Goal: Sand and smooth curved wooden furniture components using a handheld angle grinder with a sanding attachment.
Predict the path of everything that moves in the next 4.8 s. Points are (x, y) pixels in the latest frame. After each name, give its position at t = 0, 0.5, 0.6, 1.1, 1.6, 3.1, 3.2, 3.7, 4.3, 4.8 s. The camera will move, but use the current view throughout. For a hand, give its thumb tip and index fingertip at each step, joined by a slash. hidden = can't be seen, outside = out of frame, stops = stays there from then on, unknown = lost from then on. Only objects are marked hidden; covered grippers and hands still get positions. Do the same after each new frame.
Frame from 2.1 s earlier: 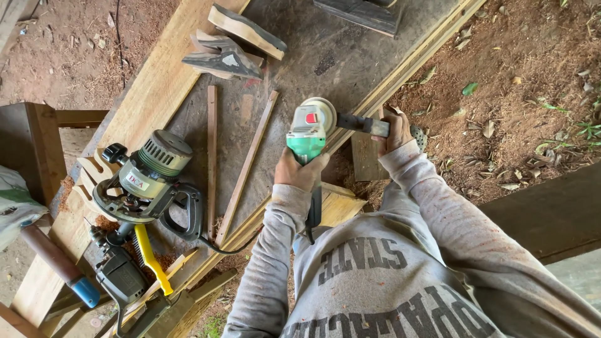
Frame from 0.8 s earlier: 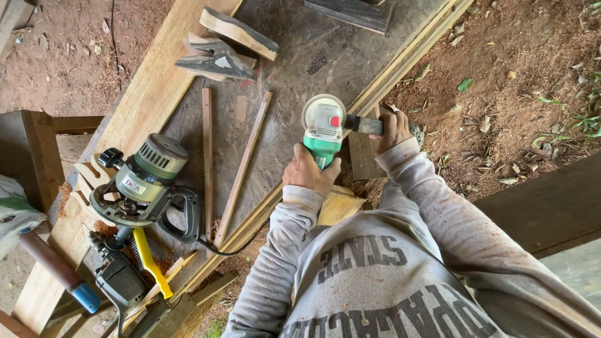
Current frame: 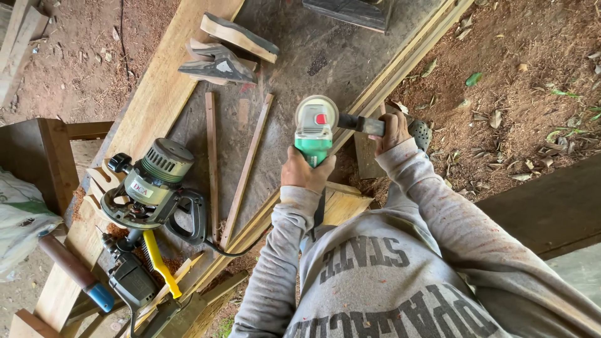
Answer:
green angle grinder: (314, 139) (321, 142) (316, 140) (317, 140) (320, 141) (334, 144) (333, 144) (315, 141) (319, 140) (285, 165)
left hand: (335, 159)/(307, 156) (342, 156)/(315, 155) (340, 154)/(313, 153) (342, 159)/(315, 157) (341, 158)/(314, 156) (345, 168)/(317, 161) (344, 169)/(317, 162) (336, 160)/(309, 158) (342, 159)/(316, 157) (313, 177)/(296, 178)
right hand: (364, 135)/(380, 118) (366, 133)/(381, 118) (366, 133)/(381, 119) (368, 135)/(383, 122) (368, 134)/(382, 120) (371, 133)/(385, 125) (370, 133)/(383, 123) (368, 135)/(383, 122) (371, 132)/(384, 119) (374, 147)/(381, 126)

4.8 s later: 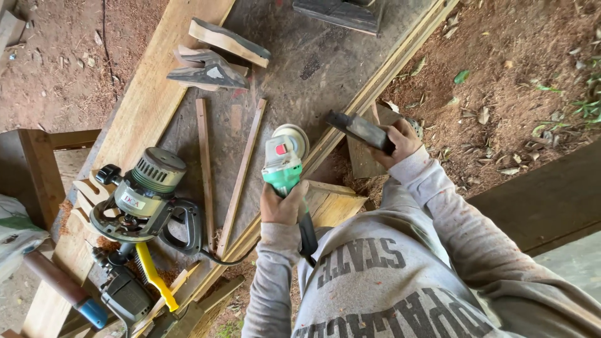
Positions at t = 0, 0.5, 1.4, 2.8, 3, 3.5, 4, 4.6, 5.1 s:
green angle grinder: (283, 170) (306, 163) (317, 144) (307, 147) (308, 145) (283, 170) (272, 193) (286, 194) (292, 190)
dark notched wooden piece: (361, 131) (363, 133) (361, 134) (362, 134) (364, 135) (360, 125) (371, 93) (371, 103) (368, 72)
left hand: (311, 182)/(294, 184) (339, 183)/(318, 177) (335, 168)/(305, 164) (334, 167)/(304, 161) (339, 167)/(308, 161) (313, 184)/(297, 186) (306, 207)/(289, 205) (322, 212)/(299, 201) (332, 215)/(304, 192)
right hand: (371, 149)/(378, 128) (372, 153)/(370, 125) (367, 152)/(367, 125) (369, 152)/(372, 125) (370, 152)/(373, 125) (379, 130)/(375, 128) (356, 137)/(372, 75) (355, 130)/(375, 68) (358, 113)/(371, 62)

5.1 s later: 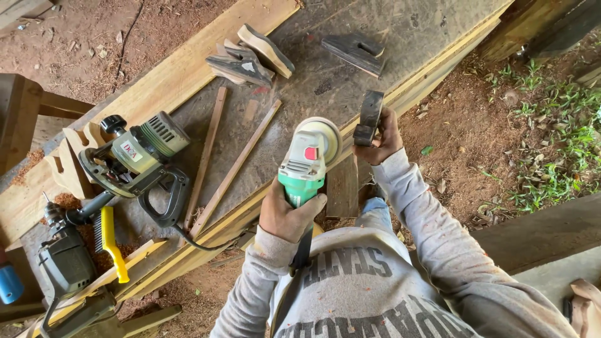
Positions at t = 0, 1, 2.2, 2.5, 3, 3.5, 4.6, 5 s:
green angle grinder: (303, 174) (314, 174) (302, 177) (314, 184) (286, 188) (248, 206) (209, 192) (204, 206)
dark notched wooden piece: (368, 118) (363, 123) (363, 136) (359, 132) (374, 116) (369, 128) (315, 63) (305, 66)
left hand: (333, 198)/(310, 181) (342, 200)/(319, 182) (327, 205)/(312, 190) (336, 213)/(319, 195) (306, 207)/(293, 204) (265, 224)/(258, 216) (229, 208)/(220, 205) (228, 220)/(218, 218)
right hand: (354, 147)/(372, 112) (345, 147)/(365, 111) (352, 131)/(367, 112) (353, 126)/(360, 113) (356, 139)/(378, 106) (395, 117)/(355, 118) (315, 88)/(329, 60) (331, 90)/(348, 47)

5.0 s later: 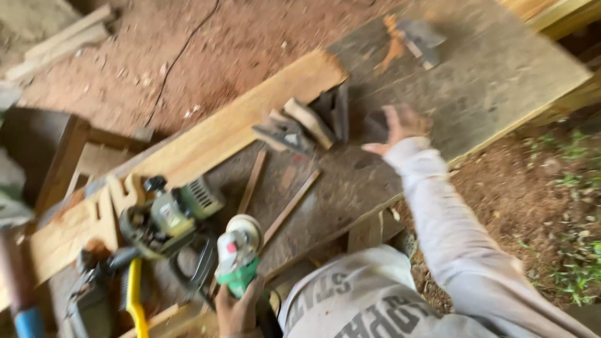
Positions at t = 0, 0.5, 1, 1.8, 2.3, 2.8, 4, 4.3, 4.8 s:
green angle grinder: (237, 266) (288, 244) (321, 224) (340, 223) (358, 231) (359, 232) (364, 222) (360, 235) (359, 239)
dark notched wooden piece: (377, 126) (387, 199) (375, 208) (384, 216) (379, 215) stops
left hand: (258, 284)/(249, 278) (304, 267)/(296, 254) (345, 249)/(328, 237) (360, 249)/(329, 239) (372, 256)/(342, 244) (373, 256)/(343, 244) (377, 249)/(348, 234) (374, 261)/(344, 246) (372, 265)/(342, 249)
right hand: (368, 151)/(387, 111) (391, 218)/(404, 184) (368, 228)/(379, 191) (370, 235)/(381, 197) (369, 239)/(382, 199) (372, 239)/(383, 200) (367, 239)/(382, 200) (372, 239)/(385, 201) (372, 233)/(384, 201)

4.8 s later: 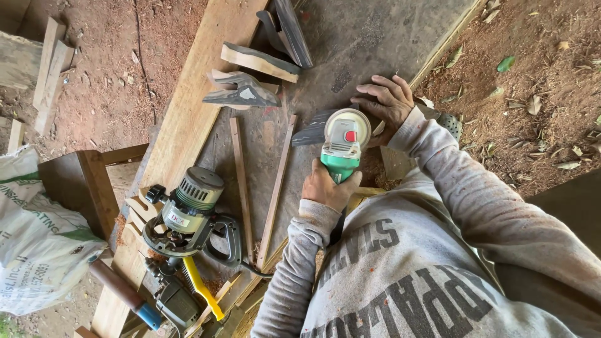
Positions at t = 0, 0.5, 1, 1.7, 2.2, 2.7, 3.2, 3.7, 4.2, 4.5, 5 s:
green angle grinder: (341, 154) (296, 159) (307, 153) (330, 150) (347, 156) (329, 157) (312, 160) (285, 164) (267, 170) (277, 167) (303, 164)
left hand: (360, 175)/(330, 171) (327, 173)/(302, 169) (333, 171)/(305, 171) (351, 171)/(322, 168) (365, 180)/(333, 173) (350, 178)/(320, 174) (337, 177)/(308, 177) (311, 175)/(287, 179) (298, 178)/(278, 184) (304, 179)/(284, 184) (329, 178)/(303, 176)

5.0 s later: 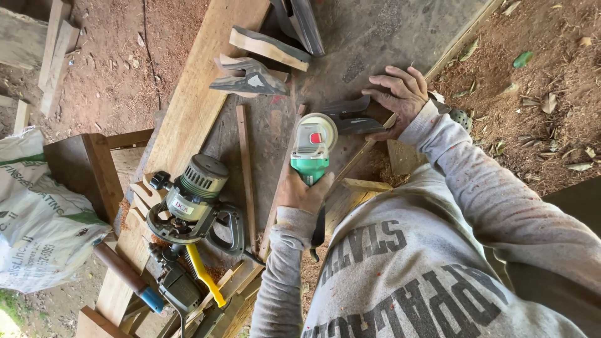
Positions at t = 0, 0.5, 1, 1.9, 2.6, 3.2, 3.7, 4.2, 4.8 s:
green angle grinder: (310, 156) (338, 155) (354, 152) (305, 152) (306, 143) (341, 131) (343, 132) (304, 152) (332, 149)
left hand: (336, 172)/(308, 168) (359, 177)/(329, 172) (371, 176)/(341, 170) (335, 167)/(309, 167) (332, 160)/(307, 161) (364, 154)/(334, 148) (362, 154)/(334, 150) (333, 167)/(309, 162) (356, 170)/(326, 167)
right hand: (362, 140)/(363, 91) (362, 139)/(364, 90) (363, 126)/(365, 91) (363, 141)/(364, 91) (364, 142)/(365, 92) (366, 145)/(366, 94) (366, 143)/(367, 93) stops

